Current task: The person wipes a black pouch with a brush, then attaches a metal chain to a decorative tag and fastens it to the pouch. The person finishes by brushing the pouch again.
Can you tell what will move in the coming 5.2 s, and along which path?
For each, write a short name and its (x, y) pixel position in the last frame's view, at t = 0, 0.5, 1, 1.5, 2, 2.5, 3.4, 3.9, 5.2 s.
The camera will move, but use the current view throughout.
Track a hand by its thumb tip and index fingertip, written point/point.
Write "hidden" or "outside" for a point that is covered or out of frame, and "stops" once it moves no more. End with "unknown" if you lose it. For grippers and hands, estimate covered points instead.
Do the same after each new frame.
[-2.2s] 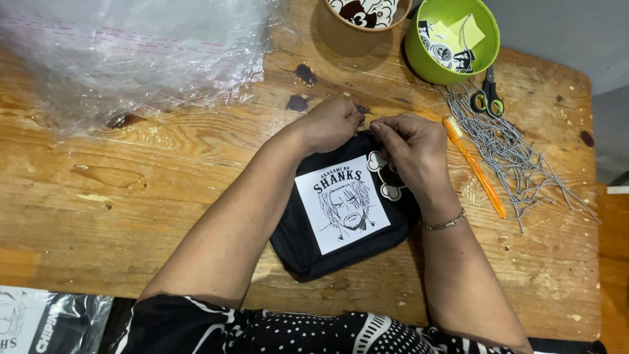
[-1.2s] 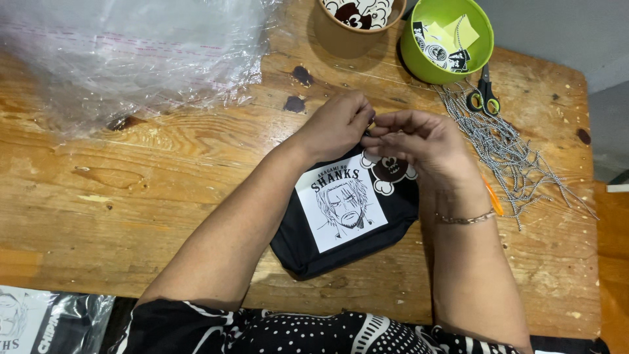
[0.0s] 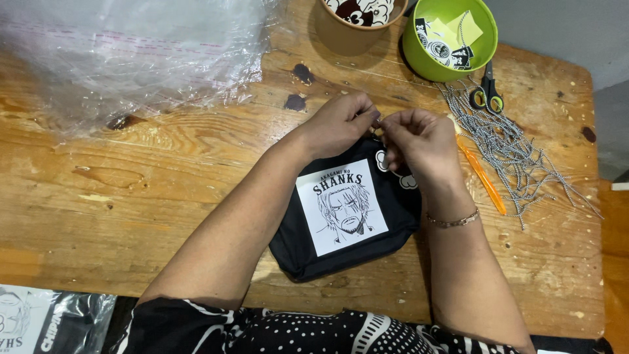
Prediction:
skull-and-crossbones tag with ball chain: (400, 165) (396, 165) (396, 165) (397, 164) (393, 163) (389, 160) (399, 158) (395, 159) (393, 160)
left hand: (374, 112)/(373, 125) (376, 114)/(379, 122) (372, 128)/(372, 130) (381, 141)/(381, 129) (369, 123)/(379, 118) (369, 124)/(378, 127) (373, 129)/(365, 133) (374, 132)/(366, 130) (378, 125)/(378, 123)
right hand: (383, 123)/(383, 125) (377, 130)/(379, 128) (380, 127)/(381, 123) (380, 134)/(386, 128) (384, 130)/(381, 120) (377, 119)/(379, 110) (380, 146)/(388, 137) (376, 132)/(388, 111) (381, 126)/(380, 122)

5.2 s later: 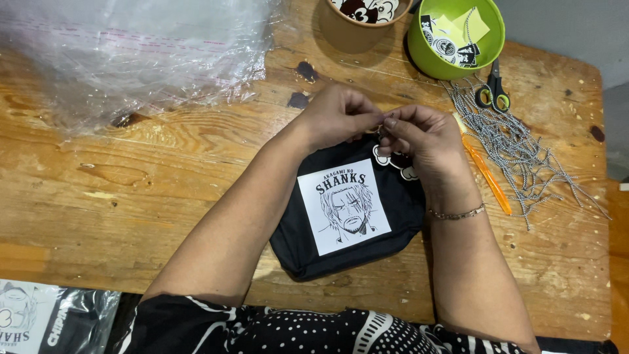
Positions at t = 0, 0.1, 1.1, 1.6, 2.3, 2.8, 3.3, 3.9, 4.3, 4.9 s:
left hand: (382, 123)/(382, 122) (383, 127)/(381, 122) (380, 132)/(382, 117) (375, 122)/(381, 122) (375, 119)/(379, 121) (376, 118)/(377, 125) (373, 116)/(375, 125) (383, 146)/(389, 126) (385, 148)/(385, 139) (373, 148)/(382, 131)
right hand: (385, 124)/(384, 120) (385, 124)/(384, 121) (381, 131)/(387, 122) (384, 127)/(382, 123) (382, 123)/(384, 120) (382, 122)/(385, 119) (378, 153)/(390, 144) (382, 153)/(386, 141) (406, 122)/(404, 124) (392, 181)/(408, 146)

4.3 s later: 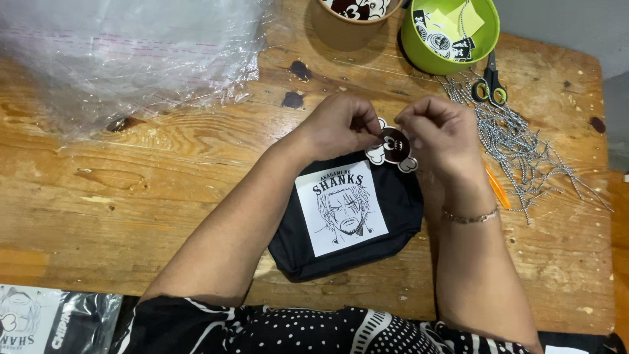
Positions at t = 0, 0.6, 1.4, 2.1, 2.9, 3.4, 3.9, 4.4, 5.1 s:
black pouch with white Shanks print: (344, 209) (343, 212) (341, 209) (328, 193) (323, 158) (325, 161) (323, 163) (325, 163) (327, 157)
skull-and-crossbones tag with ball chain: (394, 146) (393, 155) (385, 186) (383, 188) (344, 160) stops
orange toothbrush: (496, 188) (496, 188) (496, 188) (496, 188) (471, 136) (335, 140) (330, 133) (333, 125) (342, 124)
left hand: (380, 145)/(380, 136) (368, 146)/(376, 129) (357, 164)/(363, 135) (314, 149)/(325, 133) (364, 170)/(347, 120) (346, 187)/(284, 108) (342, 194)/(288, 101) (343, 195)/(286, 100) (342, 176)/(292, 104)
right hand: (400, 119)/(398, 120) (387, 178)/(402, 143) (379, 188)/(390, 147) (372, 167)/(386, 130) (470, 127)/(471, 129) (346, 138)/(351, 132) (350, 129)/(350, 127) (353, 124)/(354, 120) (357, 124)/(356, 119)

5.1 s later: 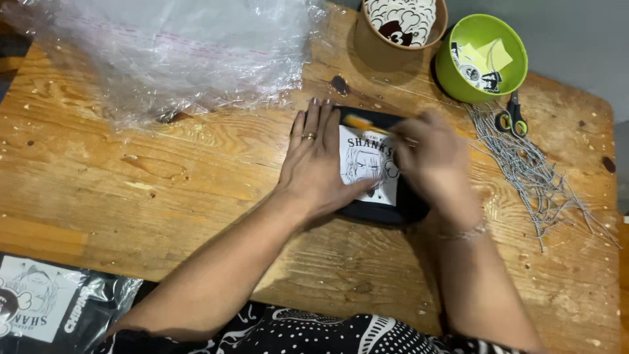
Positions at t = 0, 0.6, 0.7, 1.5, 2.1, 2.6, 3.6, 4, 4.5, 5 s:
black pouch with white Shanks print: (364, 166) (368, 163) (369, 160) (369, 166) (376, 170) (386, 169) (382, 165) stops
orange toothbrush: (395, 135) (438, 209) (437, 210) (454, 213) (390, 213) (361, 201) (373, 184) (411, 230) (504, 163) (464, 153)
left hand: (377, 185)/(336, 114) (370, 156)/(341, 113) (372, 156)/(343, 113) (365, 164)/(359, 124) (360, 138)/(348, 109) (345, 132)/(334, 86) (369, 150)/(362, 122) (369, 153)/(364, 118) (366, 157)/(363, 131) (405, 192)/(394, 140)
right hand: (393, 138)/(392, 133) (444, 226)/(435, 224) (434, 221)/(430, 215) (455, 215)/(464, 226) (395, 222)/(389, 216) (371, 211)/(369, 208) (387, 211)/(379, 197) (412, 247)/(416, 247) (485, 175)/(489, 161) (451, 167)/(458, 153)

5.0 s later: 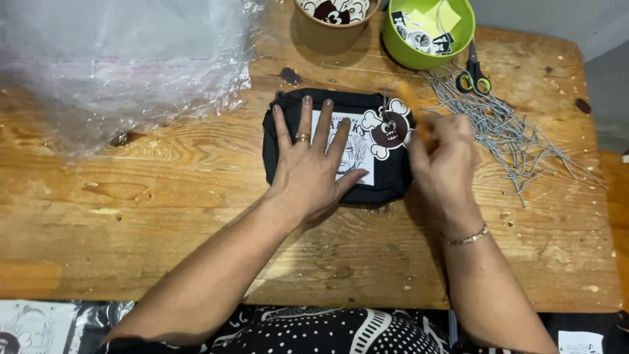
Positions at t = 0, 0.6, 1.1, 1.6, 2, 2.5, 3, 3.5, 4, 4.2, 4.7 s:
black pouch with white Shanks print: (338, 147) (339, 146) (331, 144) stops
orange toothbrush: (421, 122) (425, 133) (430, 142) (436, 152) (437, 154) (416, 201) (439, 176) (446, 164) (438, 169) (421, 191) (425, 173)
left hand: (366, 171)/(346, 122) (378, 177)/(375, 128) (363, 189)/(364, 131) (348, 195)/(356, 131) (345, 196)/(355, 133) (349, 195)/(359, 125) (381, 181)/(381, 126) (385, 184)/(390, 131) (377, 185)/(384, 143) (376, 186)/(387, 151) (380, 196)/(370, 166)
right hand: (412, 139)/(418, 123) (416, 143)/(423, 125) (465, 139)/(464, 142) (432, 153)/(436, 148) (446, 155)/(439, 155) (416, 199)/(418, 198) (444, 181)/(438, 175) (450, 167)/(447, 163) (440, 175)/(439, 170) (420, 194)/(420, 192) (427, 175)/(422, 174)

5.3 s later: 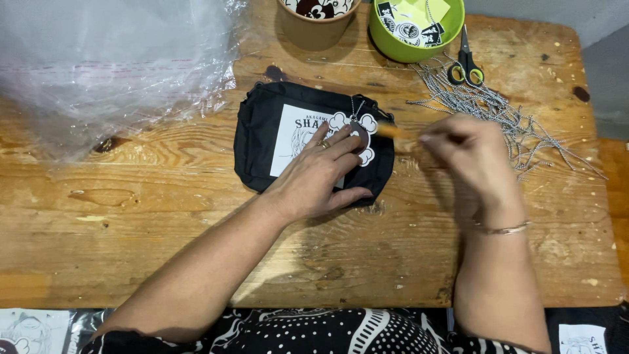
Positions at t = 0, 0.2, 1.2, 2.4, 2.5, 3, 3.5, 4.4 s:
black pouch with white Shanks print: (314, 144) (315, 144) (308, 146) (304, 141) stops
orange toothbrush: (422, 137) (444, 119) (306, 147) (375, 76) (361, 83) (322, 114) (363, 162) (348, 196)
left hand: (369, 196)/(357, 169) (369, 196)/(354, 170) (364, 191)/(363, 161) (366, 175)/(350, 125) (365, 177)/(349, 125) (362, 182)/(352, 126) (320, 133)/(339, 107) (326, 141)/(336, 108)
right hand: (422, 141)/(423, 137) (442, 125)/(442, 122) (316, 145)/(307, 136) (386, 82)/(383, 75) (367, 83)/(364, 74) (338, 114)/(333, 115) (370, 170)/(365, 161) (350, 201)/(350, 194)

